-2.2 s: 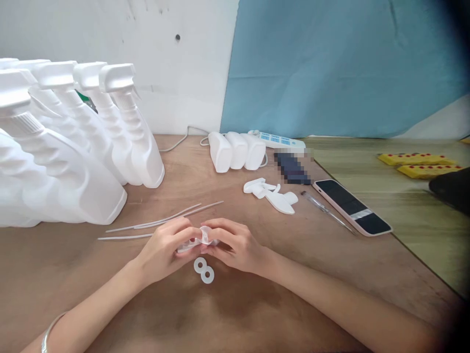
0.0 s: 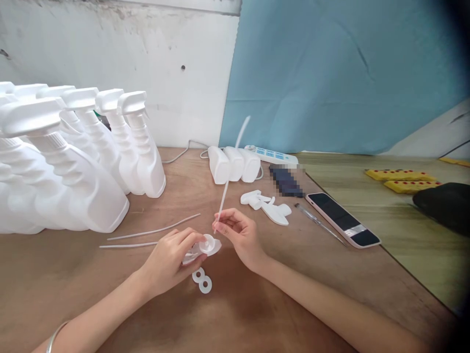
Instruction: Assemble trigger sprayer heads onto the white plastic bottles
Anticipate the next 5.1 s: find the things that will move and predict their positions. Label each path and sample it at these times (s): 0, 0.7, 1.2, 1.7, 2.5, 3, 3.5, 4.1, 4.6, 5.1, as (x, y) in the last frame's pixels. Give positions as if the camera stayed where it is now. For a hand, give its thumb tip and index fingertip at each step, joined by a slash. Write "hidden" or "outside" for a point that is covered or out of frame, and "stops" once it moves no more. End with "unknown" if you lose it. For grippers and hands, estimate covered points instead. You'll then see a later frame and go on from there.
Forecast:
white trigger sprayer head: (205, 247) (204, 249) (204, 250) (203, 246) (202, 246) (202, 246) (198, 241) (167, 221) (162, 217) (163, 216)
white plastic bottle: (219, 165) (219, 165) (219, 165) (219, 165) (221, 165) (260, 152) (350, 122) (240, 208) (238, 207) (237, 204)
thin white dip tube: (230, 175) (244, 180) (263, 208) (226, 184) (227, 182) (224, 181) (212, 217) hidden hidden hidden
left hand: (200, 253)/(205, 246) (201, 254)/(206, 247) (200, 255)/(206, 248) (199, 253)/(203, 245) (197, 254)/(202, 244) (198, 255)/(202, 244) (196, 248)/(191, 219) (179, 215)/(172, 205) (177, 213)/(172, 204) (178, 215)/(170, 200)
right hand: (216, 224)/(218, 220) (210, 236)/(214, 234) (212, 240)/(211, 244) (224, 196)/(226, 180) (229, 167)/(241, 143) unknown

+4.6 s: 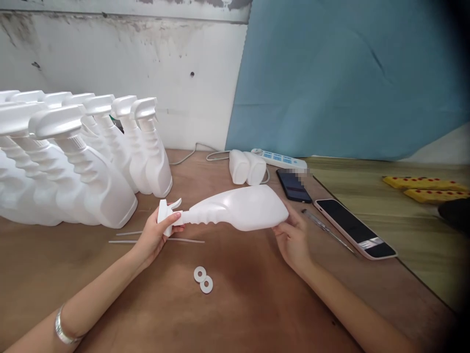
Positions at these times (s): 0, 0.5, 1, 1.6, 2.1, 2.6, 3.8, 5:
white trigger sprayer head: (167, 216) (168, 215) (170, 214) (170, 214) (166, 213) (163, 212) (148, 178) (200, 102)
white plastic bottle: (241, 209) (240, 206) (243, 205) (243, 209) (241, 205) (234, 203) (223, 226) (201, 161)
left hand: (181, 212)/(177, 203) (182, 215)/(175, 200) (186, 218)/(177, 202) (186, 220)/(177, 203) (184, 217)/(175, 202) (180, 212)/(174, 199) (189, 196)/(185, 176) (208, 189)/(196, 162)
right hand: (275, 222)/(274, 195) (268, 215)/(272, 200) (287, 210)/(283, 207) (288, 207)/(285, 206) (276, 208)/(283, 213) (269, 214)/(273, 198) (257, 219)/(249, 207) (205, 180)/(206, 175)

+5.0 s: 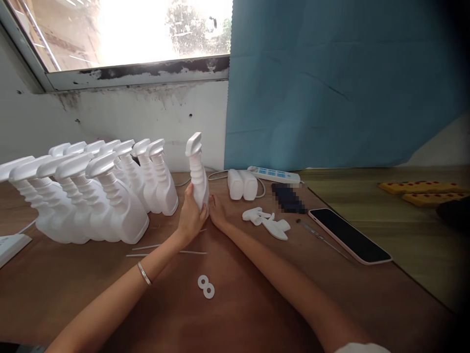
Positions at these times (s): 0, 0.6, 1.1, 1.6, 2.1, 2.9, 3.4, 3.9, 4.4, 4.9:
white trigger sprayer head: (194, 145) (177, 146) stops
white trigger sprayer head: (253, 215) (253, 215) (253, 215) (233, 225) (218, 250) (214, 252) (213, 262) (214, 260) (219, 263) (224, 270)
white plastic bottle: (200, 183) (181, 182) (183, 190) stops
white ring gasket: (203, 281) (203, 281) (203, 281) (204, 267) (209, 248) (210, 251) (213, 261) (213, 258) (213, 260) (218, 266)
left hand: (206, 206)/(195, 184) (188, 201)/(182, 188) (204, 262)/(209, 255) (207, 270)/(200, 268) (211, 249)/(210, 248) (209, 249)/(208, 245) (215, 265)/(210, 260) (214, 265)/(211, 262) (217, 269)/(214, 260) (219, 277)/(217, 266)
right hand: (206, 198)/(207, 194) (188, 192)/(190, 188) (224, 226)/(217, 219) (233, 234)/(232, 224) (232, 264)/(216, 240) (226, 248)/(226, 257) (219, 271)/(215, 261) (217, 269)/(214, 261) (216, 275)/(215, 257) (224, 236)/(216, 235)

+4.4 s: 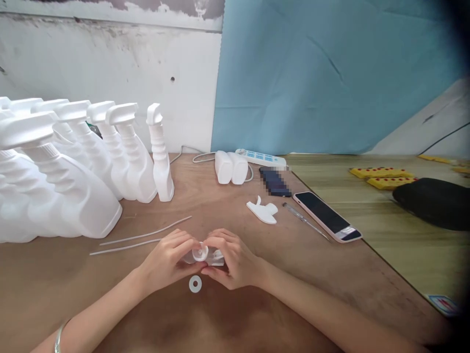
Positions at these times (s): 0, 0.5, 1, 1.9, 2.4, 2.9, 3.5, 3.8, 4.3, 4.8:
white trigger sprayer head: (206, 256) (211, 263) (208, 252) (197, 240) (196, 242) (193, 242) (202, 236) (196, 233) stops
white plastic bottle: (223, 168) (223, 168) (223, 168) (223, 168) (223, 168) (223, 168) (223, 168) (221, 164) (218, 160) (209, 163)
thin white dip tube: (148, 233) (148, 233) (149, 213) (232, 180) (238, 200) (224, 199) (214, 186) (208, 191) (198, 199) (220, 189)
left hand: (204, 263)/(201, 254) (207, 271)/(204, 258) (199, 258)/(202, 251) (195, 244)/(194, 240) (196, 245)/(192, 244) (196, 246)/(194, 242) (196, 243)/(196, 243) (191, 236)/(187, 228) (194, 236)/(193, 227) (194, 235)/(193, 224)
right hand: (204, 270)/(203, 251) (213, 224)/(203, 224) (187, 217)/(185, 221) (200, 226)/(202, 226) (199, 232)/(198, 236) (199, 234)/(198, 237) (220, 185)/(223, 174) (216, 179)/(221, 165) (212, 174)/(204, 164) (211, 176)/(203, 163)

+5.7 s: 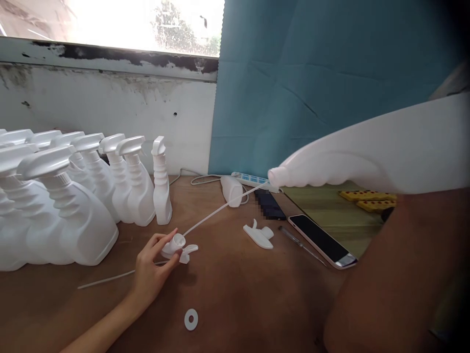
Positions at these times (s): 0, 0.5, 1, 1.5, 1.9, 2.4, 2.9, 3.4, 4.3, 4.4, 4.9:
white trigger sprayer head: (177, 248) (175, 247) (178, 250) (162, 243) (160, 242) (157, 242) (157, 241) (157, 243) (163, 260) (161, 258) (158, 257)
white plastic bottle: hidden hidden hidden (228, 214) (230, 229) (222, 227) (223, 225) (222, 232) (227, 237) stops
thin white dip tube: (224, 206) (224, 206) (202, 229) hidden hidden hidden hidden hidden hidden hidden hidden
left hand: (178, 249)/(178, 231) (177, 248)/(177, 230) (180, 253)/(181, 232) (171, 239)/(166, 228) (171, 236)/(166, 228) (169, 237)/(164, 228) (169, 235)/(164, 228) (170, 234)/(164, 229) (181, 249)/(170, 243) (179, 244)/(171, 241) (175, 243)/(166, 246)

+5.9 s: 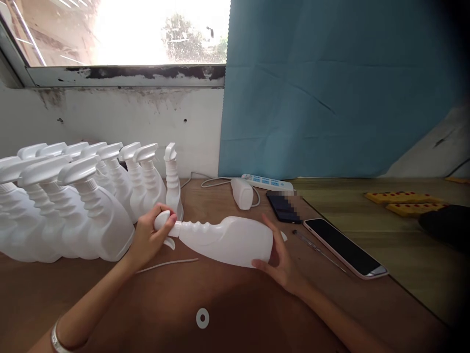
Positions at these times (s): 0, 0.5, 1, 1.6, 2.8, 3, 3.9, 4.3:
white trigger sprayer head: (165, 225) (216, 201) (191, 194) (208, 218) (96, 162) (101, 165) (116, 172) (118, 173)
white plastic bottle: (229, 241) (229, 260) (226, 274) (225, 293) (132, 234) (134, 232) (139, 226) (144, 219)
thin white dip tube: (154, 266) (154, 266) (154, 266) (154, 266) (167, 274) (195, 272) (321, 206) (221, 237)
left hand: (178, 217)/(174, 221) (233, 192)/(227, 182) (212, 192)/(202, 183) (235, 227)/(206, 203) (132, 206)/(121, 191) unknown
right hand: (253, 258)/(262, 219) (233, 282)/(243, 254) (230, 322)/(234, 276) (218, 329)/(223, 278) (210, 271)/(199, 265) (240, 269)/(230, 267) (265, 240)/(264, 238) (256, 245)/(257, 232)

